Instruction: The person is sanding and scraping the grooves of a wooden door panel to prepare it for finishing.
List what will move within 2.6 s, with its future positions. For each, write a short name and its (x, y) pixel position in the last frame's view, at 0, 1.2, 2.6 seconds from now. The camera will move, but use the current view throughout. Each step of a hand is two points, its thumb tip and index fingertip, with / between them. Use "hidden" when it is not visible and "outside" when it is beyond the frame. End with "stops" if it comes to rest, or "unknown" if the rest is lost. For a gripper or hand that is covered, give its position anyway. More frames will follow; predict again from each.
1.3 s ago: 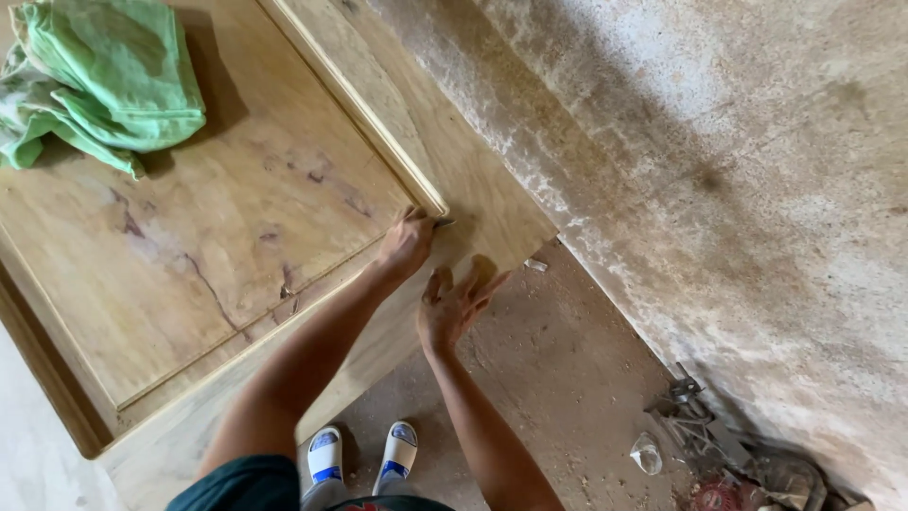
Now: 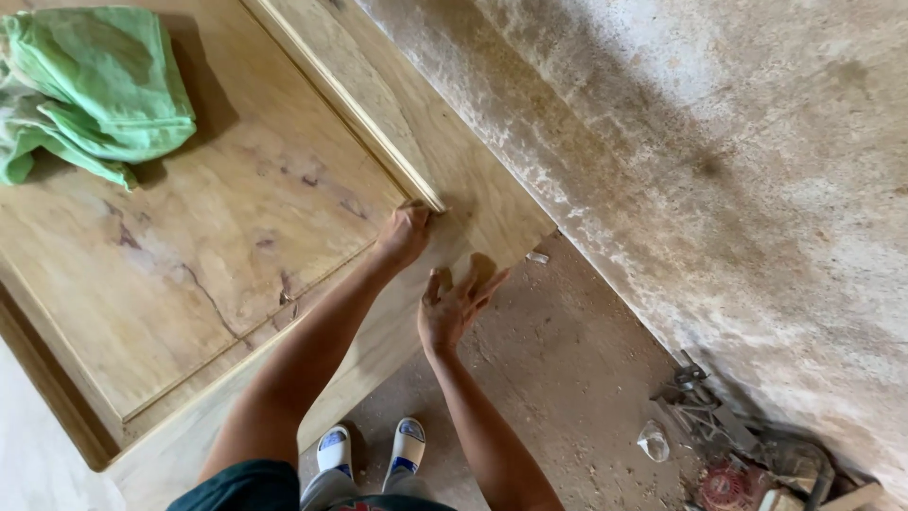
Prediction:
small dark metal scraper blade: (431, 213) (444, 219) (365, 274)
left hand: (435, 222)/(426, 229) (435, 226)/(434, 225) (367, 277)/(368, 276)

